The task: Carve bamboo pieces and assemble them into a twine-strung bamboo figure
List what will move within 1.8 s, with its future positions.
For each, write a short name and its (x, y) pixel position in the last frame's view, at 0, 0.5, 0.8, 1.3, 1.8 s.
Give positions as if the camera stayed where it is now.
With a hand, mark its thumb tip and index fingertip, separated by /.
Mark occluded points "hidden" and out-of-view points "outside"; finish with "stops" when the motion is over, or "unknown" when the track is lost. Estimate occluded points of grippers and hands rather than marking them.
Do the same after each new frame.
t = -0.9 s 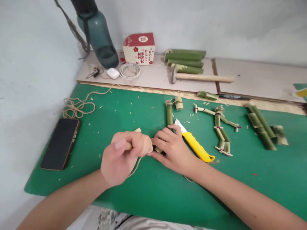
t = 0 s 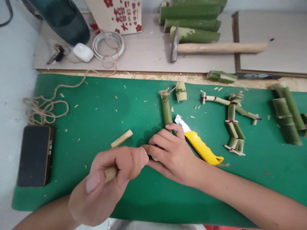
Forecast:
pale bamboo stick tool with metal tip: (110, 174) (116, 177) (134, 221) (143, 220) (151, 219)
short bamboo ring with a hole: hidden hidden (143, 156) (146, 158) (144, 162)
left hand: (114, 166)/(120, 183) (112, 175)/(124, 189) outside/(144, 221) (164, 208)/(154, 208) outside/(154, 213)
right hand: (145, 160)/(143, 152) (145, 160)/(143, 151) (146, 159)/(143, 151) (151, 157)/(144, 152) (200, 86)/(185, 54)

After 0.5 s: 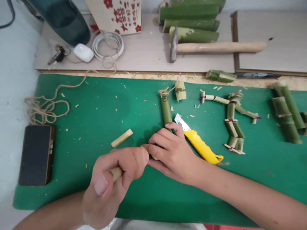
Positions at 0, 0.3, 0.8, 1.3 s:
pale bamboo stick tool with metal tip: (116, 173) (133, 216) (142, 216) (150, 215)
left hand: (111, 170)/(123, 186) outside/(144, 217) (163, 204)/(153, 206) outside/(153, 210)
right hand: (145, 159)/(143, 150) (146, 157)/(142, 150) (150, 156)/(144, 151) (198, 85)/(183, 53)

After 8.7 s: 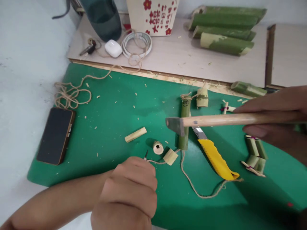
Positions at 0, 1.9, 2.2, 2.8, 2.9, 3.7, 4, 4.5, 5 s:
small hammer with wooden handle: hidden hidden hidden hidden (211, 124) (224, 95) (224, 96) (218, 97) (215, 98)
pale bamboo stick tool with metal tip: hidden (131, 214) (134, 219) (138, 201) (140, 196) (145, 192) (143, 190) (143, 183) (142, 173)

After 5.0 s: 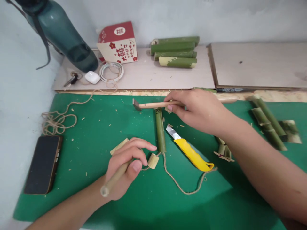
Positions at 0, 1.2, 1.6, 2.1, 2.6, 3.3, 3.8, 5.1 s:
small hammer with wooden handle: (176, 103) (174, 103) (175, 103) (174, 102) (166, 95) (161, 118) (177, 99) (155, 129)
pale bamboo stick tool with metal tip: (117, 177) (119, 174) (97, 146) (93, 144) (122, 147) (121, 147) (119, 152) (129, 156)
left hand: (143, 161)/(147, 166) (139, 164)/(144, 170) (117, 141)/(122, 158) (119, 144)/(130, 146) (133, 159)/(133, 166) (135, 162)/(137, 167) (135, 165)/(135, 174) (136, 172)/(138, 180)
right hand: (171, 105)/(168, 105) (172, 105)/(167, 104) (170, 107)/(165, 104) (171, 105)/(166, 103) (169, 98)/(169, 102) (167, 119)/(163, 122) (184, 98)/(174, 107) (168, 131)/(160, 128)

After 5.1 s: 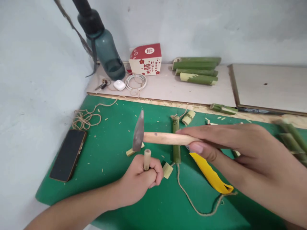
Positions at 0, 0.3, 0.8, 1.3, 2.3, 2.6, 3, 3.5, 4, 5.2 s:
small hammer with wooden handle: (182, 139) (182, 139) (186, 136) (190, 132) (201, 118) (205, 115) (189, 133) (197, 120) (192, 134) (198, 123)
pale bamboo stick tool with metal tip: (147, 161) (145, 162) (142, 160) (144, 159) (140, 155) (139, 153) (135, 149) (141, 153) (138, 155) (143, 158)
left hand: (153, 178)/(155, 186) (151, 178)/(155, 186) (152, 176)/(153, 184) (151, 173)/(153, 182) (150, 167)/(150, 177) (149, 167)/(150, 175) (146, 164)/(147, 172) (150, 167)/(150, 174) (150, 170)/(150, 178) (149, 171)/(152, 175)
right hand: (198, 143)/(186, 139) (195, 140)/(180, 135) unknown

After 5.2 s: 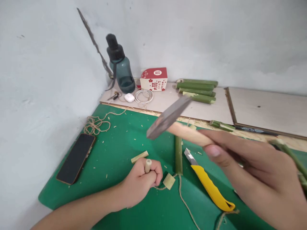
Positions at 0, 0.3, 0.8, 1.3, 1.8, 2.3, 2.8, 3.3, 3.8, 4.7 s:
small hammer with wooden handle: (197, 137) (189, 145) (187, 150) (194, 141) (201, 132) (185, 149) (208, 131) (208, 131) (209, 131) (200, 136)
pale bamboo stick tool with metal tip: (148, 167) (148, 167) (145, 167) (148, 169) (146, 167) (146, 165) (146, 167) (146, 165) (146, 167) (116, 149)
left hand: (153, 179)/(155, 184) (153, 180)/(156, 185) (152, 181)/(154, 186) (153, 183)/(156, 187) (153, 181)/(156, 185) (153, 178)/(155, 182) (153, 180)/(157, 185) (152, 178)/(155, 183) (153, 181)/(156, 185) (139, 153)/(132, 161)
right hand: (200, 148)/(185, 134) (195, 155)/(179, 142) (199, 153)/(184, 143) unknown

